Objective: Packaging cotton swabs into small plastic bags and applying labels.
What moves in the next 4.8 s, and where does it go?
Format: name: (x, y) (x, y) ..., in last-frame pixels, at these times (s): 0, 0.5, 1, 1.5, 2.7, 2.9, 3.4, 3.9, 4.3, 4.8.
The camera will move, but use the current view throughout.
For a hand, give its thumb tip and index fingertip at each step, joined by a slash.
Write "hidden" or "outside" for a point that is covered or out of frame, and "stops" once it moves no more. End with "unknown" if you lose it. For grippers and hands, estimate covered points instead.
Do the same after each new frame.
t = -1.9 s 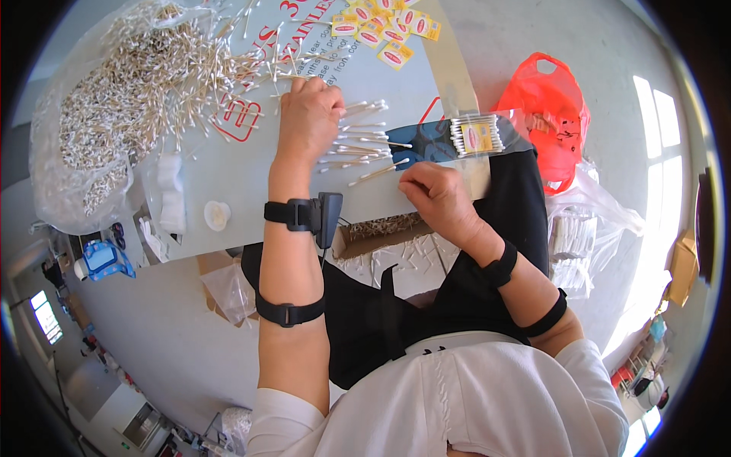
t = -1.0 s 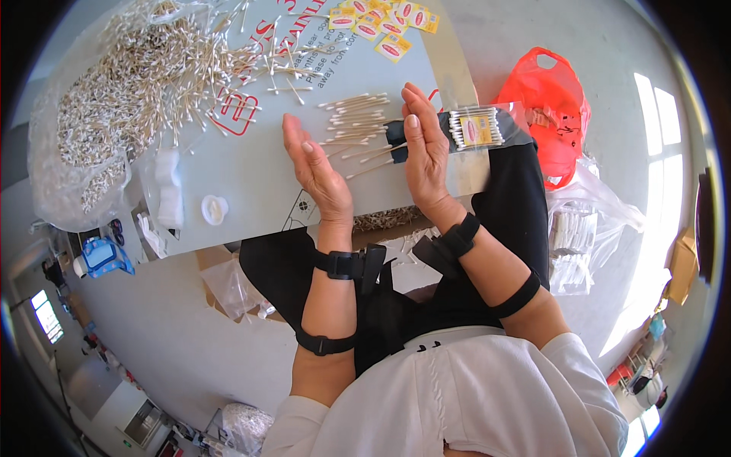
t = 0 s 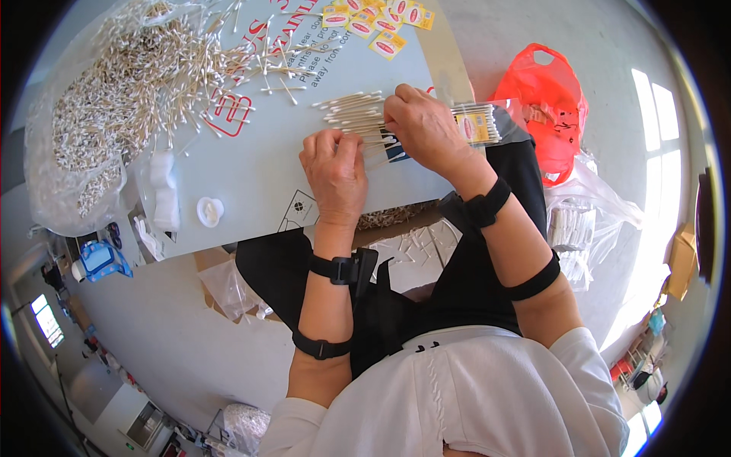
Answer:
row of cotton swabs: (360, 120) (365, 126) (361, 122) (363, 123) (364, 123) (373, 128) (368, 131) (367, 133) (374, 126) (366, 122)
left hand: (359, 149)/(360, 141) (322, 150)/(317, 140) (372, 148)/(378, 134) (346, 158)/(337, 136) (349, 115)/(348, 88) (359, 132)/(356, 104) (317, 103)/(312, 77) (336, 147)/(311, 120) (398, 141)/(358, 96) (327, 107)/(301, 80)
right hand: (392, 118)/(397, 117) (410, 148)/(415, 144) (429, 173)/(421, 168) (407, 155)/(412, 152) (413, 140)/(417, 124) (415, 130)/(414, 112) (394, 93)/(382, 72) (410, 116)/(400, 91) (435, 116)/(417, 96) (412, 78)/(397, 60)

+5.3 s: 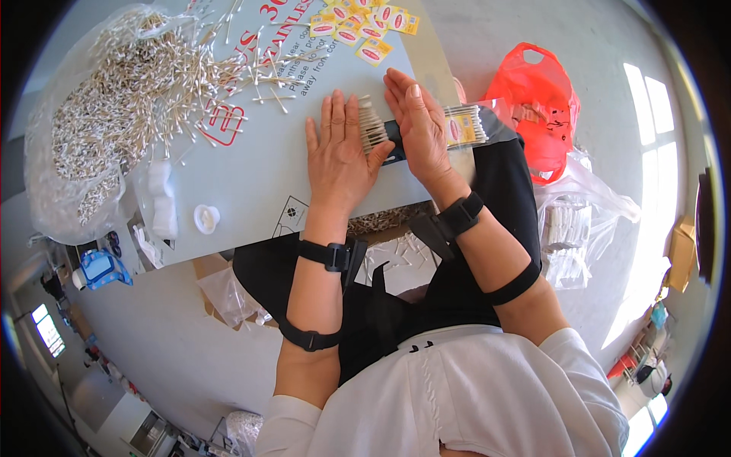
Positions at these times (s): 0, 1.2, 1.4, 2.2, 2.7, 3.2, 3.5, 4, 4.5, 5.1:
left hand: (386, 138)/(347, 94) (390, 125)/(349, 86) (386, 127)/(351, 87) (360, 132)/(361, 129) (367, 172)/(365, 171) (372, 200)/(373, 198) (390, 224)/(390, 217) (353, 164)/(350, 158) (351, 164)/(341, 151) (342, 111)/(309, 83)
right hand: (414, 84)/(392, 71) (361, 85)/(367, 82) (363, 82)/(370, 80) (395, 165)/(403, 167) (407, 151)/(414, 154) (371, 163)/(368, 157) (369, 151)/(367, 141) (394, 142)/(394, 127) (398, 152)/(401, 141) (388, 110)/(378, 83)

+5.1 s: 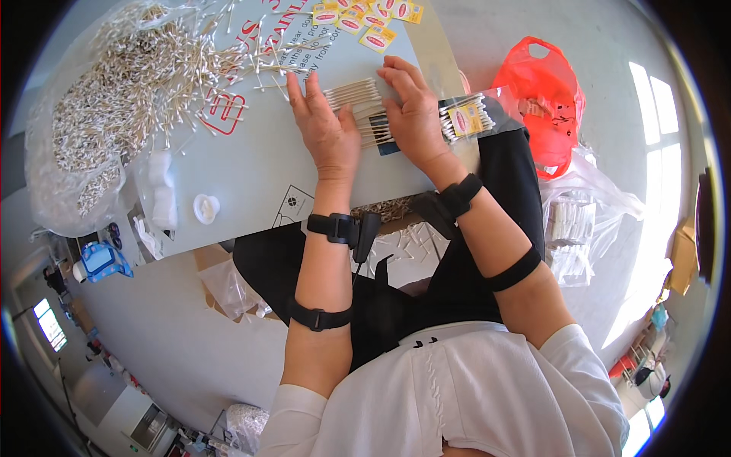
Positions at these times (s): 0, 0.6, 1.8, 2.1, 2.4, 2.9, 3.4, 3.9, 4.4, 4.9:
left hand: (346, 99)/(312, 70) (315, 98)/(300, 78) (318, 84)/(314, 65) (319, 86)/(321, 67) (315, 85)/(321, 66) (298, 130)/(291, 111) (386, 161)/(355, 116) (392, 163)/(360, 115) unknown
right hand: (392, 98)/(382, 71) (392, 73)/(382, 59) (384, 76)/(381, 58) (386, 80)/(383, 63) (383, 72)/(377, 58) (417, 86)/(411, 74) (420, 139)/(415, 131) (405, 140)/(402, 134) (404, 128)/(402, 123) (403, 124)/(399, 114)

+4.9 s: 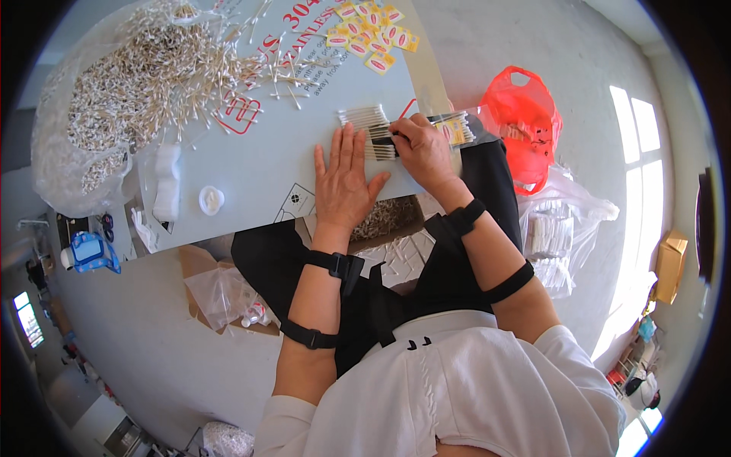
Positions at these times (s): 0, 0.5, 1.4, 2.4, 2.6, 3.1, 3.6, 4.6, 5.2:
row of cotton swabs: (368, 130) (368, 131) (368, 134) (382, 148) (389, 146) (386, 146) (391, 141) (416, 133) (413, 134)
right hand: (396, 137)/(393, 129) (393, 125)/(391, 121) (387, 121)/(386, 121) (408, 125)/(394, 109) (414, 121)/(407, 104) (399, 167)/(389, 130) (440, 132)/(437, 106) (465, 116)/(461, 110) (451, 127)/(457, 128)

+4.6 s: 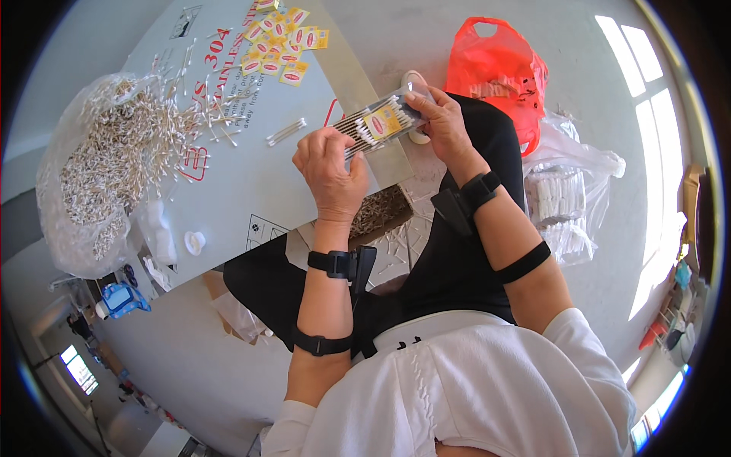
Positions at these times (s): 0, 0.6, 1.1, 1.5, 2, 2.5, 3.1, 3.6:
left hand: (357, 154)/(350, 137) (355, 162)/(350, 159) (355, 160)/(351, 157) (354, 158)/(351, 156) (340, 129)/(314, 109) (342, 120)/(333, 101) (338, 124)/(328, 102) (369, 130)/(336, 99)
right hand: (407, 95)/(407, 87) (396, 112)/(406, 109) (394, 117)/(404, 115) (394, 118)/(403, 116) (419, 81)/(406, 77) (398, 93)/(383, 89) (398, 102)/(402, 77) (414, 117)/(388, 94)

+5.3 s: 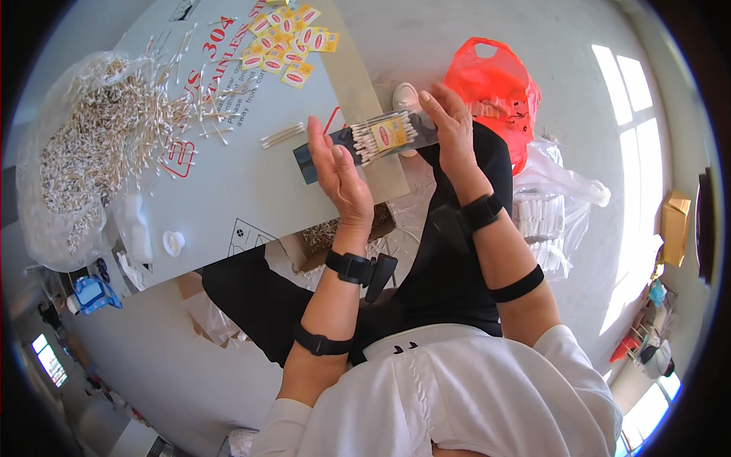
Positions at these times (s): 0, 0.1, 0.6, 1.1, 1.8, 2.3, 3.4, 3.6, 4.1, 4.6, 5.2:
small bunch of cotton swabs: (282, 135) (282, 135) (282, 135) (282, 135) (282, 135) (282, 135) (282, 135) (282, 135) (286, 133) (289, 169) (287, 171)
left hand: (335, 146)/(314, 119) (342, 145)/(320, 117) (335, 143)/(321, 114) (339, 137)/(326, 110) (401, 152)/(375, 108) (355, 158)/(310, 131) (376, 132)/(336, 100) (403, 149)/(376, 109) (287, 140)/(278, 121) (257, 152)/(246, 152) (283, 218)/(278, 213)
right hand: (422, 91)/(423, 85) (412, 109)/(402, 114) (417, 101)/(401, 108) (406, 105)/(397, 113) (402, 130)/(405, 134) (407, 123)/(408, 134) (401, 118)/(395, 130) (400, 119)/(394, 125) (326, 145)/(323, 126) (314, 160)/(310, 156) (311, 164)/(309, 160)

